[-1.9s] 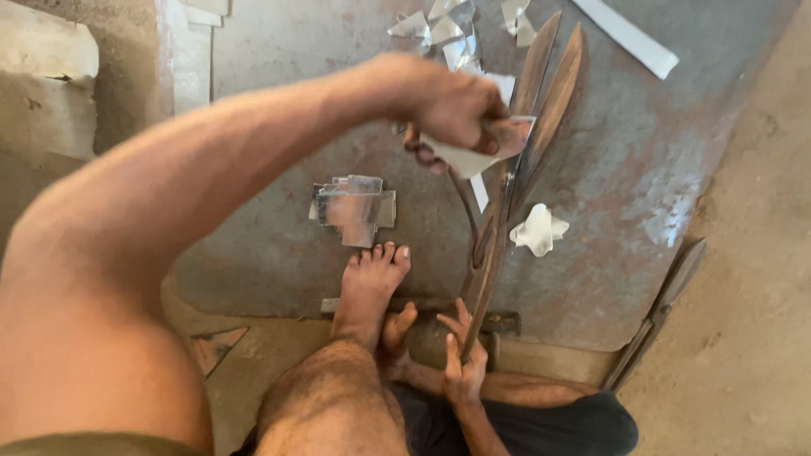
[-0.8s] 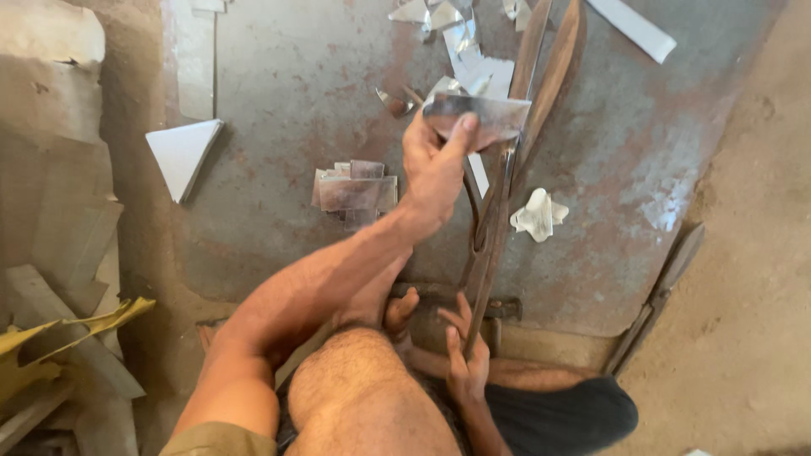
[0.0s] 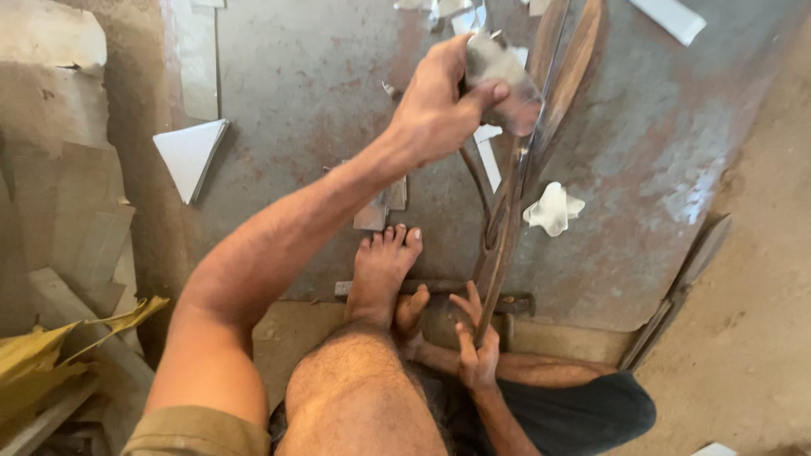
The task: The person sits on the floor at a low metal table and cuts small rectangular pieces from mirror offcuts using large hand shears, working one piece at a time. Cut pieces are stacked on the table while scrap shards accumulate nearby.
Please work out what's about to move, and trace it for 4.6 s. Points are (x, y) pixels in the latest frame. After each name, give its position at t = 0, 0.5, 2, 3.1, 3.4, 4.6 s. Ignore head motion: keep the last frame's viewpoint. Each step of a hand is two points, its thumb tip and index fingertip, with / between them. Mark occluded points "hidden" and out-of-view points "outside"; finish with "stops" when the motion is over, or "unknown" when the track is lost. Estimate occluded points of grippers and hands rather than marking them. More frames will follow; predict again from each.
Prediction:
large rusty hand shears: (521, 155) (522, 149) (521, 146) (520, 144) (519, 136) (518, 157)
shiny metal piece with rounded ends: (504, 84) (505, 80) (603, 110) (609, 117) (589, 97) (488, 95)
left hand: (510, 83)/(514, 59) (512, 76)/(520, 52) (378, 162)/(386, 154) (583, 149)/(599, 134) (574, 117)/(592, 101) (484, 153)/(487, 129)
right hand: (462, 326)/(455, 301) (464, 339)/(451, 320) (455, 344)/(448, 337) (462, 313)/(449, 301) (462, 307)/(448, 294) (466, 313)/(494, 288)

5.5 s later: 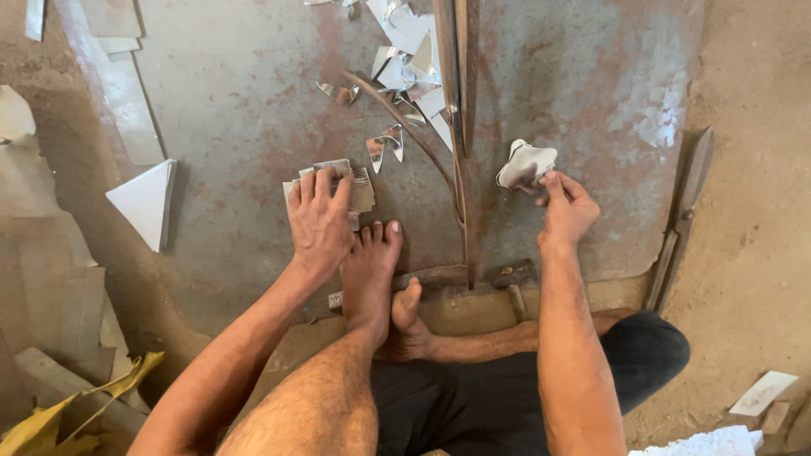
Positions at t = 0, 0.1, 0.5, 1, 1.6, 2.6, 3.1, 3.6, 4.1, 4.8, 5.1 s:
large rusty hand shears: (457, 119) (457, 119) (457, 119) (457, 119) (457, 119) (457, 119) (463, 113) (461, 110) (469, 114) (481, 126) (477, 128)
shiny rectangular metal piece: (332, 193) (340, 195) (379, 213) (431, 265) (466, 262) (395, 38) (451, 50) (456, 48) (462, 46) (460, 34) (455, 55)
left hand: (361, 203)/(357, 154) (359, 203)/(355, 160) (398, 226)/(384, 192) (438, 298)/(433, 220) (454, 261)/(461, 208) (387, 77)/outside (441, 73)/outside (439, 77)/outside (442, 76)/outside (459, 95)/outside (472, 108)/outside
right hand: (554, 161)/(555, 161) (565, 177)/(565, 175) (430, 303)/(455, 254) (401, 322)/(454, 237) (439, 317)/(513, 209) (443, 290)/(492, 236) (465, 333)/(470, 305) (469, 331)/(472, 306) (464, 309)/(470, 270) (470, 281)/(482, 245) (472, 299)/(488, 258)

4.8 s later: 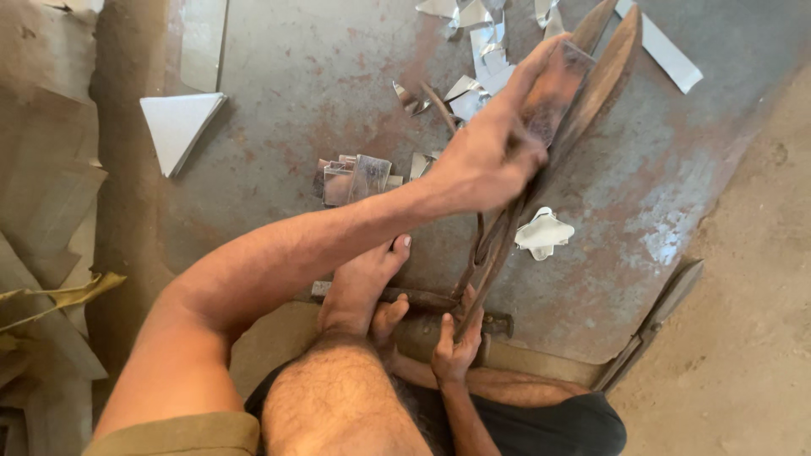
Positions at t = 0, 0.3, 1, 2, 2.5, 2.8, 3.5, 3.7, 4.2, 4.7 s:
shiny rectangular metal piece: (553, 101) (539, 117) (534, 126) (518, 153) (516, 154) (509, 158) (507, 143) (503, 137) (501, 128) (488, 111)
left hand: (521, 149)/(552, 44) (527, 165)/(544, 54) (541, 199)/(516, 125) (531, 218)/(506, 150) (513, 219)/(504, 142) (506, 224)/(504, 143) (461, 195)/(508, 126) (450, 178)/(493, 124) (432, 160)/(515, 100) (475, 145)/(467, 119)
right hand: (447, 313)/(471, 284) (444, 331)/(471, 299) (444, 320)/(471, 291) (439, 348)/(449, 316) (435, 342)/(434, 313) (435, 352)/(425, 331) (431, 344)/(423, 322) (434, 353)/(424, 331) (436, 340)/(429, 317) (440, 332)/(431, 313)

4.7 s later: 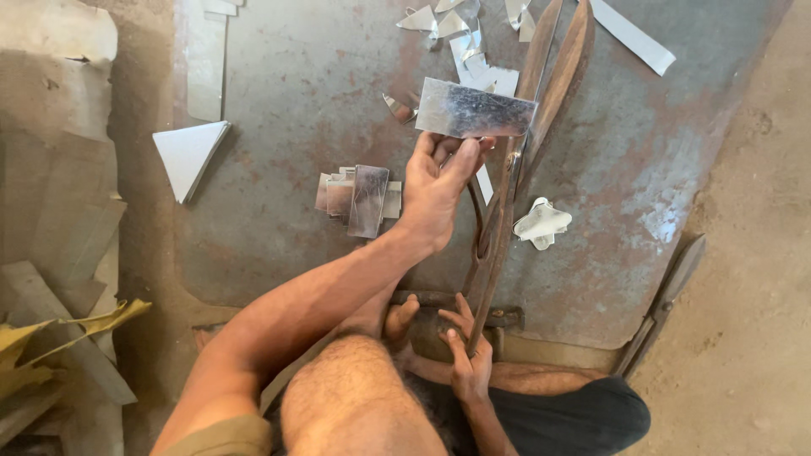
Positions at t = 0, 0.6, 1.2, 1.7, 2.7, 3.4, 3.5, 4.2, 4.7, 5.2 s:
shiny rectangular metal piece: (475, 111) (477, 105) (477, 110) (484, 95) (487, 85) (502, 82) (510, 78) (529, 81) (521, 72) (511, 109)
left hand: (466, 144)/(457, 121) (473, 116)/(473, 107) (473, 127)/(470, 119) (479, 109)/(483, 103) (485, 99)/(488, 91) (499, 93)/(510, 89) (501, 92)/(514, 90) (512, 91)/(520, 71) (508, 91)/(524, 70) (501, 121)/(517, 103)
right hand: (453, 331)/(443, 314) (456, 352)/(440, 337) (459, 345)/(440, 331) (450, 338)/(436, 322) (451, 348)/(434, 336) (448, 345)/(442, 322) (447, 344)/(442, 319) (451, 323)/(476, 291) (458, 306)/(475, 281) (457, 314)/(484, 284)

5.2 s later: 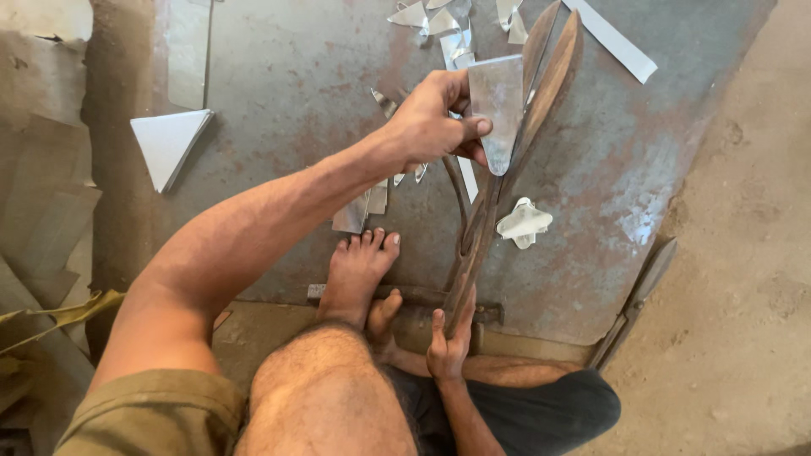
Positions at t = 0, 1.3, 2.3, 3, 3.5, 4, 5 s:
large rusty hand shears: (504, 175) (498, 164) (498, 164) (498, 164) (493, 161) (500, 164) (508, 175)
shiny rectangular metal piece: (498, 110) (456, 259) (446, 233) (468, 251) (491, 92) (505, 108) (510, 119)
left hand: (488, 122)/(504, 104) (403, 287)/(442, 222) (434, 272)/(458, 220) (445, 257)/(462, 240) (477, 102)/(487, 84) (493, 121)/(507, 100) (487, 136)/(505, 113)
right hand: (439, 309)/(467, 281) (442, 265)/(446, 259) (431, 279)/(480, 233) (470, 266)/(476, 255) (425, 361)/(420, 351) (439, 355)/(418, 351) (439, 313)/(462, 287)

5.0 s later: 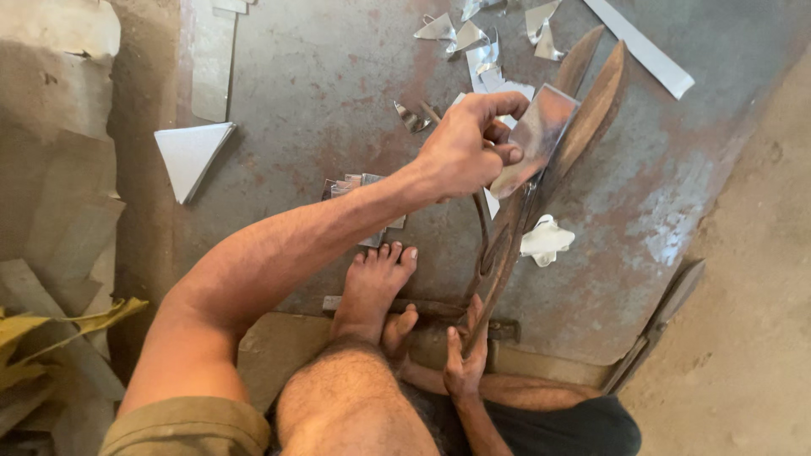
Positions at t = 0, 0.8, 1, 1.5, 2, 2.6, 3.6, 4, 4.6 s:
shiny rectangular metal piece: (536, 137) (519, 163) (516, 159) (510, 178) (511, 174) (518, 152) (520, 148) (504, 138) (493, 127)
left hand: (511, 154)/(531, 130) (508, 175)/(512, 149) (505, 170)/(509, 144) (501, 190)/(507, 167) (529, 151)/(524, 163) (535, 155)/(527, 159) (520, 170)/(524, 147) (505, 162)/(494, 73) (488, 122)/(494, 125)
right hand: (453, 325)/(478, 299) (453, 321)/(470, 299) (454, 321)/(469, 297) (448, 337)/(450, 311) (450, 334)/(454, 309) (452, 340)/(450, 316) (447, 346)/(440, 323) stops

